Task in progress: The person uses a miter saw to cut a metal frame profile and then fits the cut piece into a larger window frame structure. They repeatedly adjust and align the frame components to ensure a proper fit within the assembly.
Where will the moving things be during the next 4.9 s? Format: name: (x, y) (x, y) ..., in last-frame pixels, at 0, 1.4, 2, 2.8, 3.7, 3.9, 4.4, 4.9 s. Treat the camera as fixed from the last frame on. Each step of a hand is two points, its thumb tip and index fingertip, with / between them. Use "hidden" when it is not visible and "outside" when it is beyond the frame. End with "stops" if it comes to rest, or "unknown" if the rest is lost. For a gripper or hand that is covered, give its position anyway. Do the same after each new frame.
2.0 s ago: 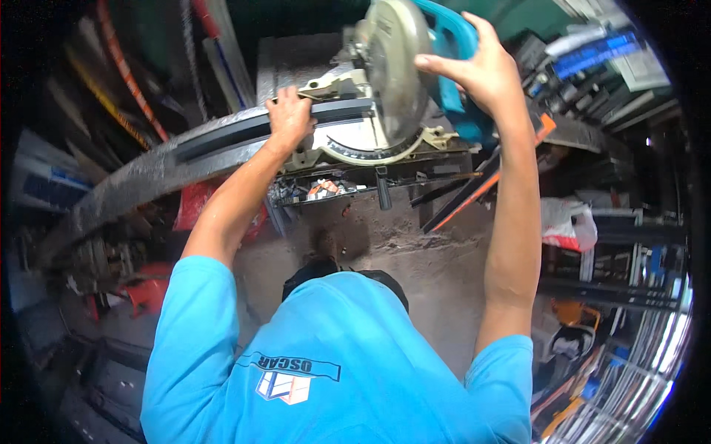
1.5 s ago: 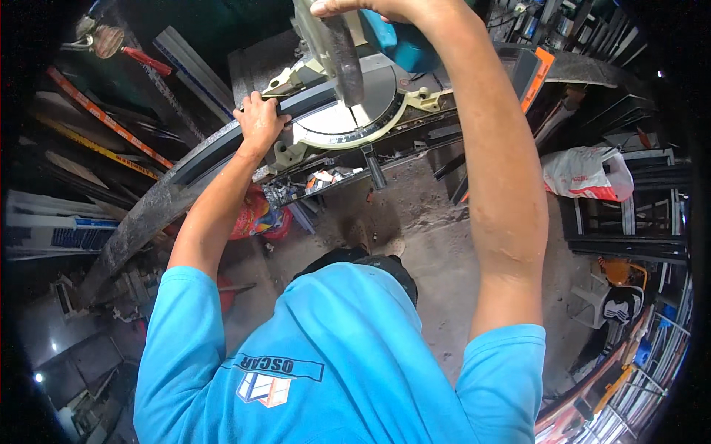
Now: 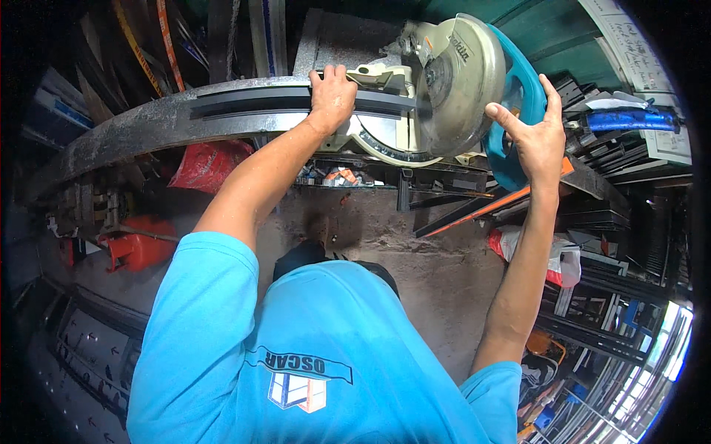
short dark grey metal profile: (300, 99) (302, 98) (302, 97) (301, 97) (281, 95) (286, 103) (284, 157) (296, 288)
miter saw head with teal handle: (475, 91) hidden (480, 95) (480, 96) (513, 85) (505, 81) (523, 64) (523, 64)
left hand: (347, 97)/(346, 93) (349, 105)/(346, 92) (348, 105)/(346, 92) (348, 106)/(348, 91) (293, 99)/(280, 88) (301, 105)/(289, 95) (293, 154)/(287, 153) (325, 277)/(308, 266)

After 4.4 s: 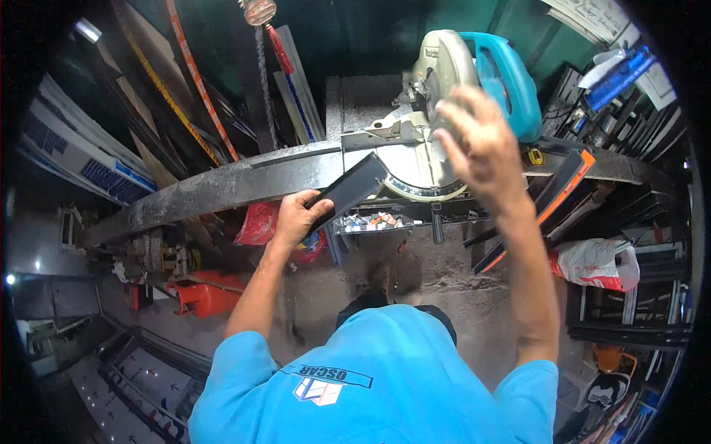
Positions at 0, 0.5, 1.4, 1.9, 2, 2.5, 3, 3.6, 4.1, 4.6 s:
short dark grey metal profile: (324, 206) (346, 318) (417, 432) outside outside outside outside hidden hidden hidden
left hand: (331, 203)/(327, 204) (370, 305)/(356, 299) (421, 421)/(412, 414) outside outside outside outside unknown
right hand: (442, 139)/(446, 105) (409, 261)/(409, 258) (406, 385)/(407, 383) outside outside outside outside unknown

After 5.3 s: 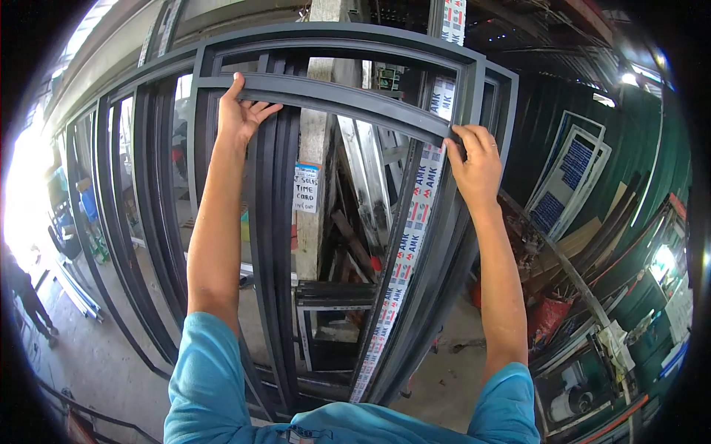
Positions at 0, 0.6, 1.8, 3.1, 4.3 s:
short dark grey metal profile: (331, 98) (341, 95) (333, 120) (332, 122) (327, 122)
left hand: (239, 72)/(258, 78) (238, 72)/(255, 79) (232, 100)/(250, 105) (231, 105)/(252, 108) (239, 111)/(260, 112)
right hand: (451, 143)/(458, 128) (446, 129)/(467, 119) (449, 152)/(446, 145) (454, 150)/(448, 146) (468, 136)/(455, 137)

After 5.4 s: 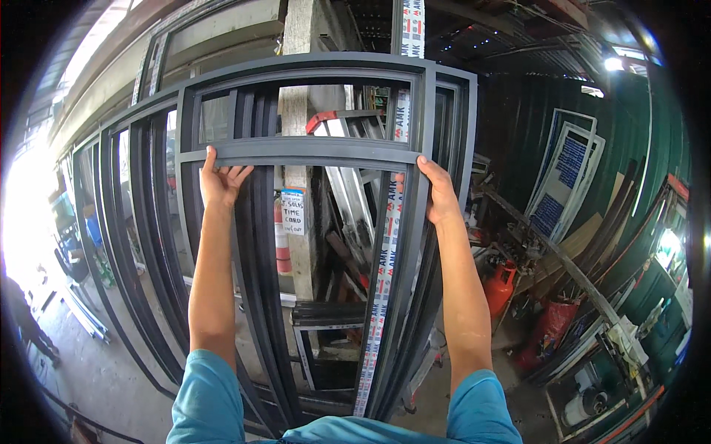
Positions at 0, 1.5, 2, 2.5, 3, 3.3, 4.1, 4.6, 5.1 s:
short dark grey metal profile: (304, 151) (307, 153) (295, 177) (295, 210) (294, 247) (295, 249) (298, 211) (296, 218) (298, 231)
left hand: (210, 146)/(229, 148) (224, 146)/(240, 148) (235, 163)/(252, 163) (238, 205)/(256, 200) (240, 239)/(260, 234) (241, 245)/(262, 239) (247, 193)/(263, 190) (242, 203)/(258, 199) (242, 219)/(259, 214)
right hand: (421, 158)/(409, 162) (411, 161)/(406, 161) (425, 199)/(414, 194) (429, 223)/(418, 212) (418, 273)/(414, 249) (418, 271)/(414, 254) stops

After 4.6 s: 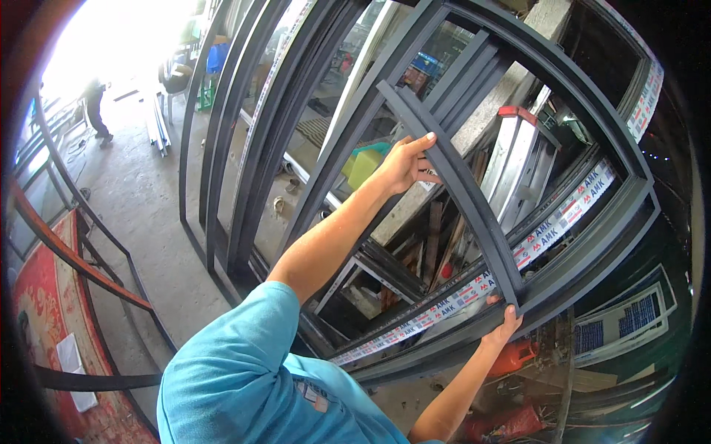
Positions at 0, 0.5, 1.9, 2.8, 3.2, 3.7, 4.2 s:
short dark grey metal profile: (463, 185) (454, 197) (441, 198) (418, 232) (417, 239) (421, 251) (408, 256)
left hand: (429, 133)/(440, 140) (415, 146)/(428, 153) (400, 154)/(420, 162) (372, 196)/(396, 205) (368, 198)/(384, 209) (356, 193)/(376, 195) (349, 198)/(368, 199)
right hand: (511, 307)/(516, 288) (512, 306)/(516, 287) (513, 305)/(519, 288) (502, 314)/(513, 298) (488, 328)/(495, 314) (478, 316)/(486, 302) (458, 329)/(470, 314)

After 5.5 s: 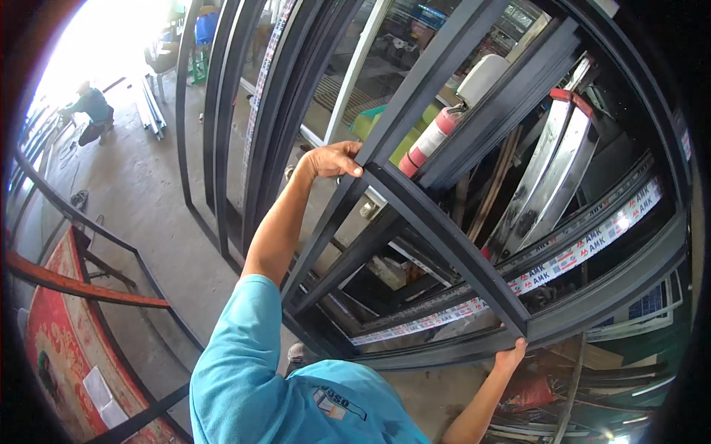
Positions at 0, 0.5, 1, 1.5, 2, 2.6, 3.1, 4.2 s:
short dark grey metal profile: (451, 242) (451, 241) (442, 247) (445, 255) (439, 251) (442, 260) (429, 251) (444, 248)
large dark grey window frame: (364, 175) (365, 166) (356, 166) (354, 157) (344, 145) (349, 156) (337, 151) (363, 170)
left hand: (359, 174)/(379, 161) (362, 179)/(387, 158) (342, 166)/(354, 146) (331, 144)/(330, 146) (304, 125)/(322, 126) (333, 131)/(345, 135) (316, 151)/(326, 135) (371, 143)/(370, 167)
right hand: (521, 340)/(525, 320) (524, 345)/(523, 325) (509, 338)/(514, 326) (508, 338)/(510, 321) (504, 336)/(507, 317) (501, 337)/(507, 315) (495, 333)/(497, 314) (522, 352)/(519, 327)

